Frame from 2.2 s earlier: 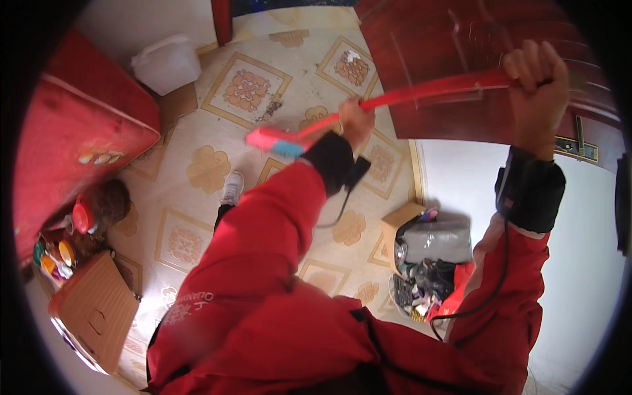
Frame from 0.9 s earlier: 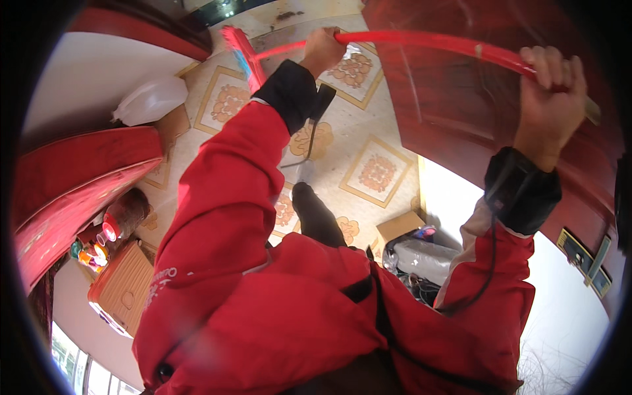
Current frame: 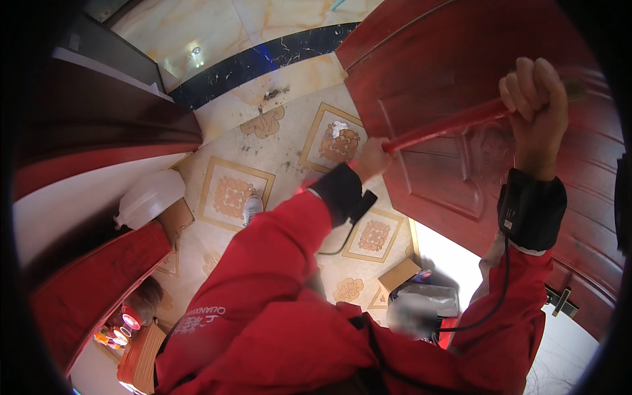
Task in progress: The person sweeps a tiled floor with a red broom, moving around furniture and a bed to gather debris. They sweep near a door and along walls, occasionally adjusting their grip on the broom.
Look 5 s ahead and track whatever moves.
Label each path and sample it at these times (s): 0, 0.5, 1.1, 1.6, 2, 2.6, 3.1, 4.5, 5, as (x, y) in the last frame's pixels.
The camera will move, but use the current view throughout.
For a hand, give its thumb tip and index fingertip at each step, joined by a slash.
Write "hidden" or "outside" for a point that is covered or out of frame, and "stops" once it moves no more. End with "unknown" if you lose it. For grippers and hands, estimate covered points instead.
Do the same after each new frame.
red broom with pink and blue bristles: (397, 145) (407, 79) (369, 61) (438, 275) (447, 365) outside outside (431, 392) (437, 386)
dark red wooden door: (479, 148) (479, 148) (479, 148) (479, 148) (479, 148) (513, 175) (492, 156) (579, 194) (515, 269)
left hand: (395, 152)/(391, 152) (407, 94)/(401, 90) (353, 69)/(351, 63) (406, 243)/(403, 242) (464, 319)/(468, 313) (544, 315)/(547, 316) (542, 270)/(545, 268) (533, 281)/(535, 276) (486, 346)/(490, 343)

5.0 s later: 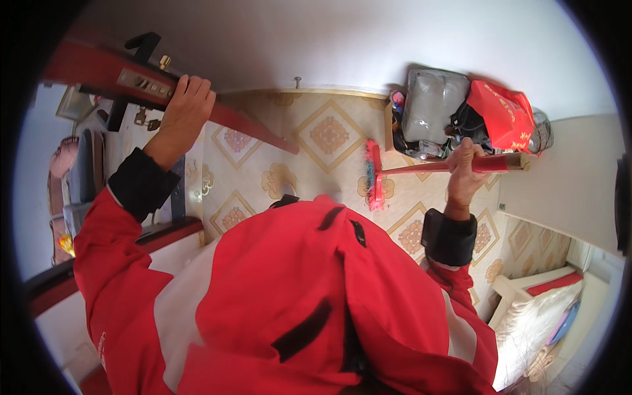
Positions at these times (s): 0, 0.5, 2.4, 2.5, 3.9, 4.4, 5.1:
red broom with pink and blue bristles: (425, 168) (372, 131) (212, 65) (214, 67) (266, 107) (281, 113) (278, 116)
dark red wooden door: (163, 91) (122, 144) (154, 178) stops
left hand: (198, 106)/(203, 95) (180, 194)/(178, 174) (222, 84)/(224, 85) (226, 83)/(229, 84) (286, 107)/(290, 111) (301, 121)/(304, 127) (296, 118)/(302, 120)
right hand: (468, 137)/(463, 152) (405, 52)/(409, 80) (209, 13)/(213, 21) (216, 10)/(219, 18) (314, 76)/(323, 78) (349, 112)/(350, 112) (396, 117)/(392, 110)

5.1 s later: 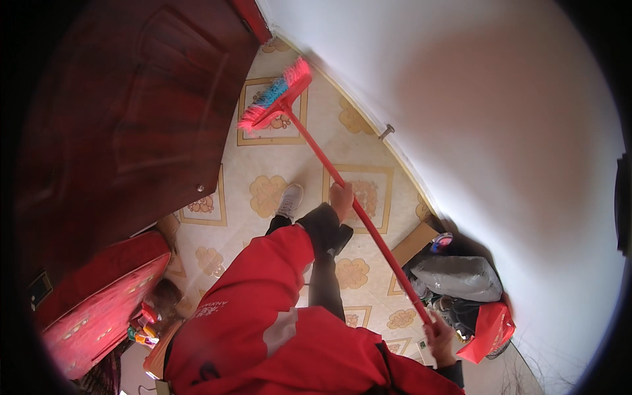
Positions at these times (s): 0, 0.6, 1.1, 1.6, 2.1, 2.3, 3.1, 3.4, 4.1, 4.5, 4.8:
red broom with pink and blue bristles: (331, 170) (318, 35) (259, 1) outside (325, 54) (339, 96) (319, 168) (310, 128) (328, 200) (288, 121) (290, 171)
left hand: (348, 183)/(350, 191) (323, 46)/(326, 50) (286, 27)/(286, 26) (269, 13)/(271, 13) (333, 63)/(337, 68) (342, 97)/(348, 103) (333, 177)/(335, 183) (313, 119)/(318, 128) (342, 212)/(347, 221) (299, 125)/(299, 134) (298, 178)/(297, 184)
right hand: (427, 327)/(432, 314) (533, 16)/(518, 20) unknown

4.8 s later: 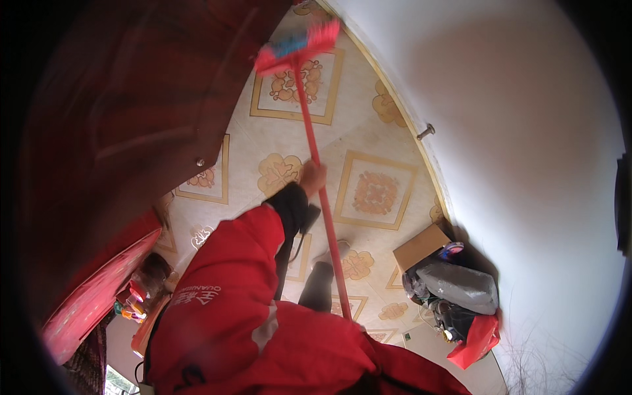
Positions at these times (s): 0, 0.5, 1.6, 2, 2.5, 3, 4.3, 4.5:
red broom with pink and blue bristles: (316, 158) (337, 197) (356, 194) (296, 254) (341, 207) (318, 250) (363, 214) (422, 204)
left hand: (323, 166)/(320, 173) (339, 171)/(335, 178) (360, 205)/(355, 204) (320, 268)/(322, 271) (360, 246)/(356, 246) (352, 285)/(353, 290) (392, 278)/(388, 285) (435, 288)/(425, 292)
right hand: (342, 322)/(341, 322) (362, 330)/(361, 331) (369, 342)/(371, 342) unknown

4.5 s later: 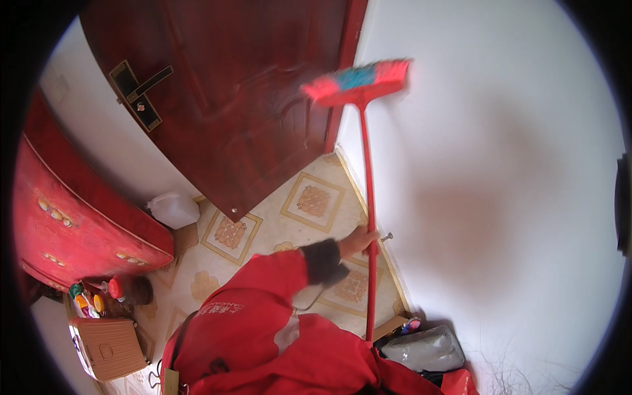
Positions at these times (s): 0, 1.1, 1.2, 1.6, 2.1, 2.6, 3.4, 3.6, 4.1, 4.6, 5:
red broom with pink and blue bristles: (371, 212) outside outside (338, 156) (333, 228) (342, 281) (353, 312) (335, 326) (325, 341) (393, 379) (415, 295)
left hand: (379, 233)/(377, 244) outside outside (353, 174)/(348, 180) (343, 245)/(337, 250) (339, 279)/(338, 283) (349, 323)/(342, 326) (330, 338)/(324, 339) (322, 346)/(316, 347) (392, 370)/(389, 374) (409, 304)/(406, 304)
right hand: (367, 339)/(371, 340) (383, 252)/(385, 249) (389, 206)/(393, 195) (372, 313)/(374, 313) (366, 379)/(368, 375) (375, 371)/(379, 367) (307, 393)/(305, 393) outside outside outside (475, 283)/(470, 300)

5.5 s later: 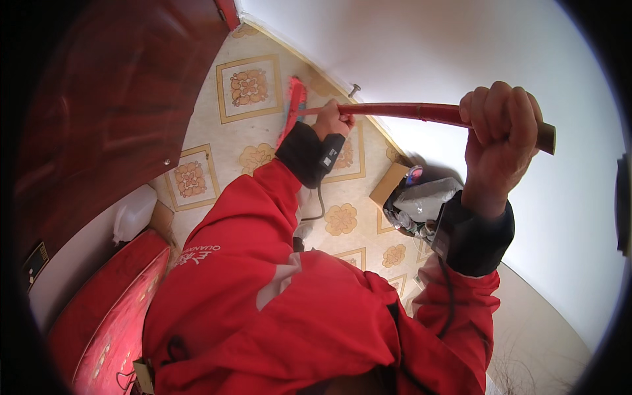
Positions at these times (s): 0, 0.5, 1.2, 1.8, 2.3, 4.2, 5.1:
red broom with pink and blue bristles: (357, 110) (345, 72) (423, 244) (388, 330) (377, 301) (349, 228) (357, 173)
left hand: (339, 102)/(339, 105) (338, 73)/(335, 77) (409, 211)/(407, 212) (384, 291)/(383, 294) (364, 259)/(361, 261) (359, 235)/(355, 238) (373, 188)/(371, 191)
right hand: (514, 98)/(503, 131) outside/(410, 12) (518, 308)/(501, 304) outside (422, 369)/(410, 369) (398, 326)/(398, 319) (435, 264)/(434, 258)

